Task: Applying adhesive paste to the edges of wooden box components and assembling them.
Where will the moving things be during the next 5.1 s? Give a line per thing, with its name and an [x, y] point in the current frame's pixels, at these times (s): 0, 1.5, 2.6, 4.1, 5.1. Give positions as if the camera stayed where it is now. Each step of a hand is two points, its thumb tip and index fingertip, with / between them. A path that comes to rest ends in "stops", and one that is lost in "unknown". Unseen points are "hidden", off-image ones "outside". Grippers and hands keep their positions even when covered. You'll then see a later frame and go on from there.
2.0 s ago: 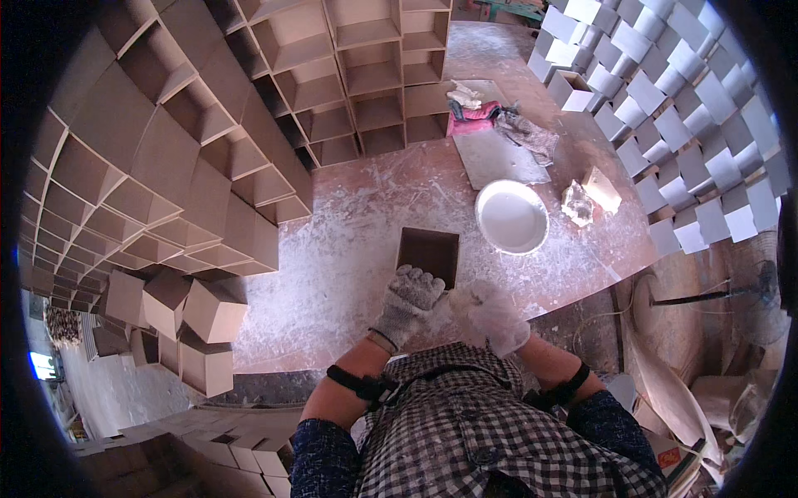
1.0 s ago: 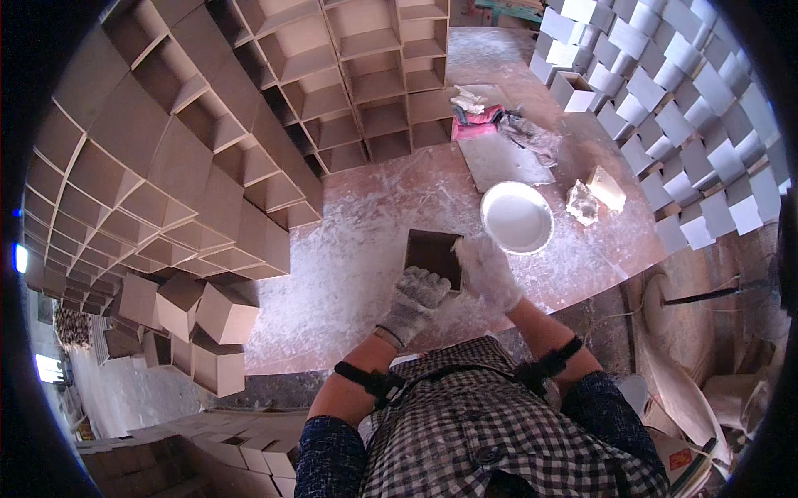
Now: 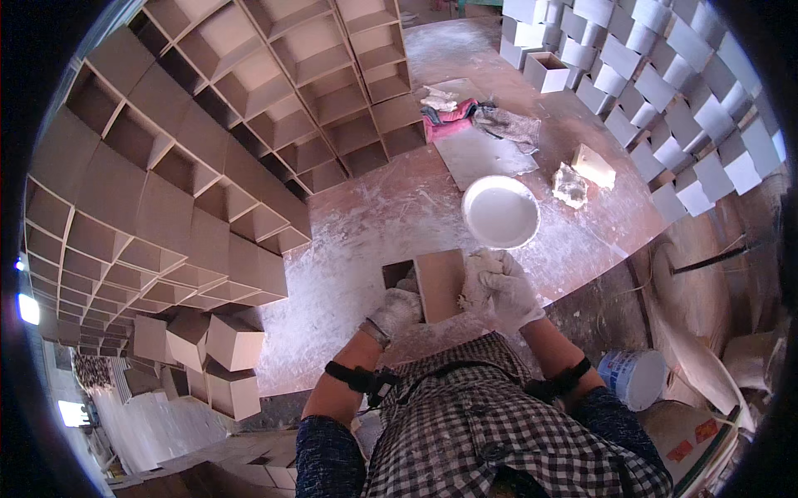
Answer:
paste-soaked wiping rag: [478, 279] [460, 276] [473, 280] [523, 218] [465, 282]
left hand: [416, 310]/[421, 297] [426, 297]/[431, 290] [431, 297]/[434, 286] [420, 302]/[423, 290] [430, 300]/[433, 288]
right hand: [482, 276]/[478, 256] [452, 278]/[455, 266] [472, 279]/[474, 270] [518, 229]/[522, 229] [461, 291]/[457, 285]

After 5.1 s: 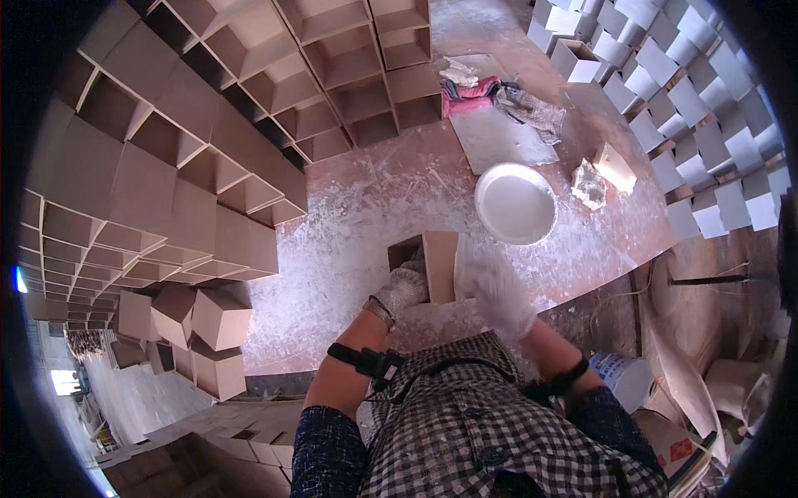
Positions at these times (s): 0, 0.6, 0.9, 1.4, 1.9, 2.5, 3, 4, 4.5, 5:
paste-soaked wiping rag: [471, 271] [450, 282] [441, 233] [443, 253] [469, 222] [447, 225] [436, 223] [475, 312] [443, 314] [462, 275]
right hand: [467, 281]/[463, 274] [451, 293]/[448, 288] [441, 244]/[432, 234] [441, 272]/[435, 260] [471, 226]/[469, 220] [444, 230]/[448, 226] [434, 231]/[431, 221] [470, 316]/[464, 313] [455, 320]/[451, 316] [462, 286]/[462, 279]

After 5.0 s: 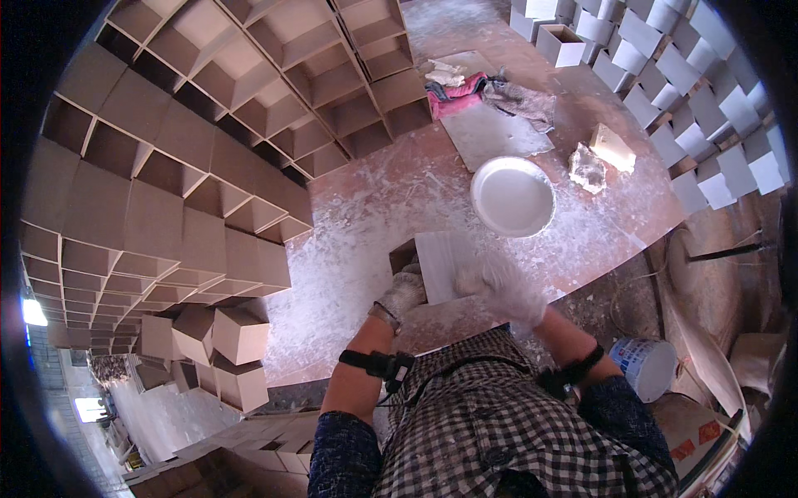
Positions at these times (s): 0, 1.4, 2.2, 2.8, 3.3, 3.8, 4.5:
open wooden box: [435, 268] [449, 273] [451, 275] [461, 269] [456, 271] [457, 269] [446, 269]
paste-soaked wiping rag: [469, 276] [479, 242] [450, 245] [452, 298] [463, 313] [479, 236] [451, 285]
left hand: [429, 286]/[433, 273] [454, 273]/[455, 268] [454, 281]/[452, 268] [469, 278]/[461, 262] [465, 285]/[461, 265] [461, 271]/[458, 262] [456, 281]/[455, 265]
right hand: [470, 287]/[469, 280] [480, 257]/[475, 253] [455, 252]/[452, 250] [455, 302]/[450, 296] [465, 317]/[458, 315] [480, 239]/[477, 236] [459, 292]/[451, 284]

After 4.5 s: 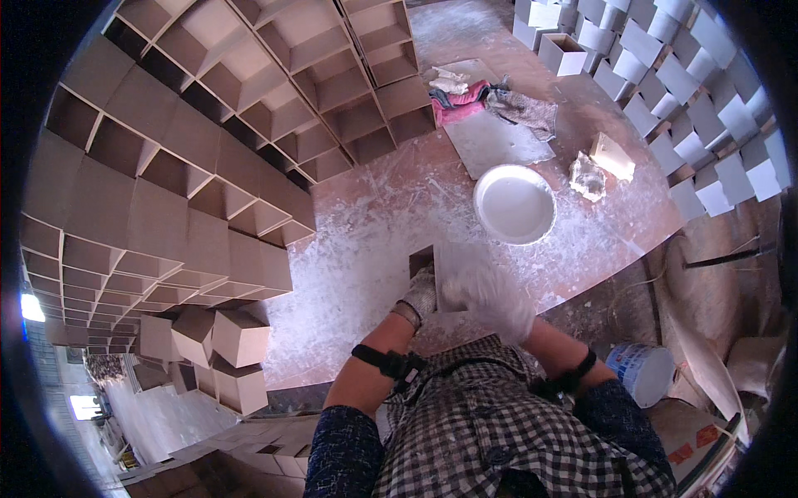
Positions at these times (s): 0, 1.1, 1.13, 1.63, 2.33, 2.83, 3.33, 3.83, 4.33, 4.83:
open wooden box: [449, 274] [459, 277] [457, 277] [460, 273] [454, 271] [455, 285] [454, 280] [456, 287] stops
paste-soaked wiping rag: [456, 289] [484, 241] [475, 236] [491, 320] [506, 323] [515, 288] [475, 289] [484, 290] [489, 255] [474, 261]
left hand: [459, 286]/[458, 270] [459, 279]/[457, 273] [457, 278]/[456, 272] [464, 276]/[462, 267] [451, 267]/[453, 262] [451, 277]/[453, 274] [447, 269]/[452, 268] [465, 285]/[465, 269] [461, 270]/[463, 265] [450, 270]/[454, 265]
right hand: [464, 296]/[456, 288] [481, 253]/[484, 246] [475, 249]/[479, 242] [485, 326]/[481, 316] [498, 327]/[499, 323] [510, 285]/[513, 284] [479, 294]/[473, 287] [493, 289]/[484, 286] [491, 271]/[484, 260] [478, 280]/[469, 273]

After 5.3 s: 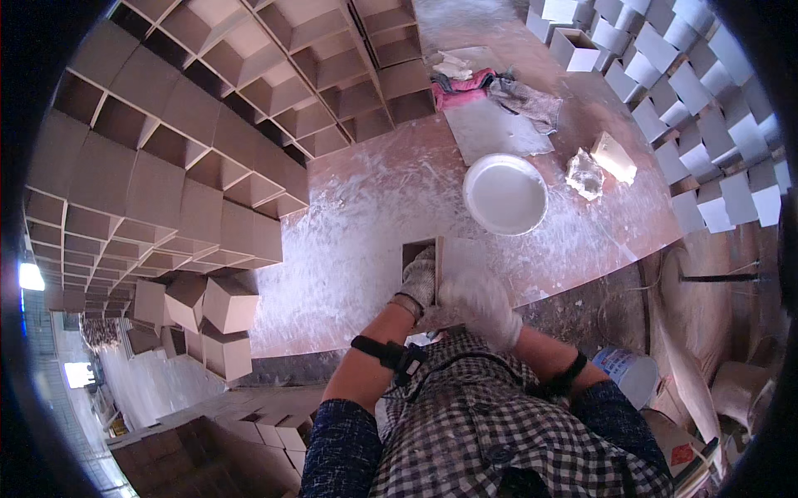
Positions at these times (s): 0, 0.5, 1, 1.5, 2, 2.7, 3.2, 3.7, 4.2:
paste-soaked wiping rag: [449, 303] [455, 307] [448, 318] [470, 235] [462, 235] [512, 313] [495, 275] [483, 238] [487, 239]
left hand: [449, 265]/[446, 252] [457, 274]/[449, 251] [453, 261]/[452, 251] [442, 259]/[445, 250] [446, 263]/[447, 253] [437, 254]/[438, 250] [440, 258]/[445, 246] [447, 265]/[447, 259] [448, 262]/[446, 256]
right hand: [457, 287]/[450, 281] [459, 299]/[451, 295] [459, 321]/[447, 314] [474, 250]/[469, 245] [462, 257]/[458, 248] [502, 315]/[499, 313] [492, 272]/[494, 269] [477, 256]/[477, 249] [483, 251]/[484, 244]

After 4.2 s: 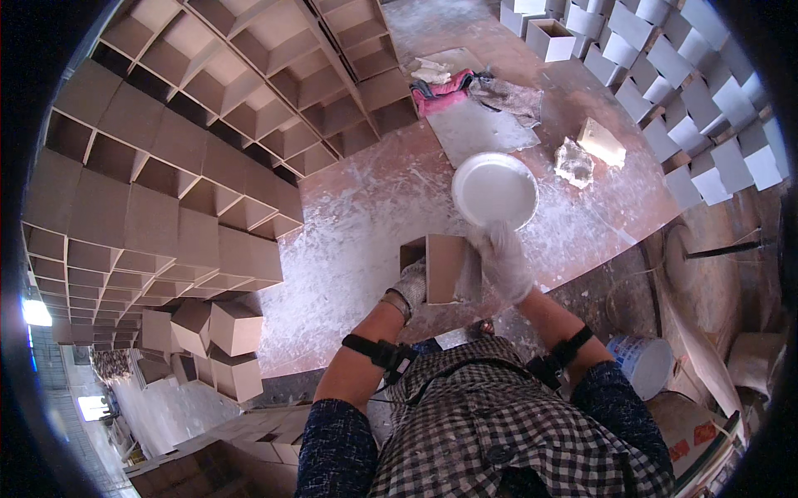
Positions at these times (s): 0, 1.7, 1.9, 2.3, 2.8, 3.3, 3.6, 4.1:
paste-soaked wiping rag: [480, 239] [446, 237] [446, 303] [445, 297] [443, 308] [450, 305] [498, 207] [472, 252]
left hand: [445, 267]/[444, 261] [456, 276]/[445, 254] [460, 279]/[449, 251] [457, 274]/[452, 256] [450, 275]/[448, 263] [456, 272]/[453, 259] [451, 258]/[450, 253] [444, 262]/[446, 260]
right hand: [478, 251]/[478, 244] [446, 257]/[438, 250] [450, 299]/[440, 292] [450, 298]/[441, 291] [450, 298]/[438, 298] [459, 303]/[449, 300] [494, 207]/[495, 200] [467, 261]/[467, 258]

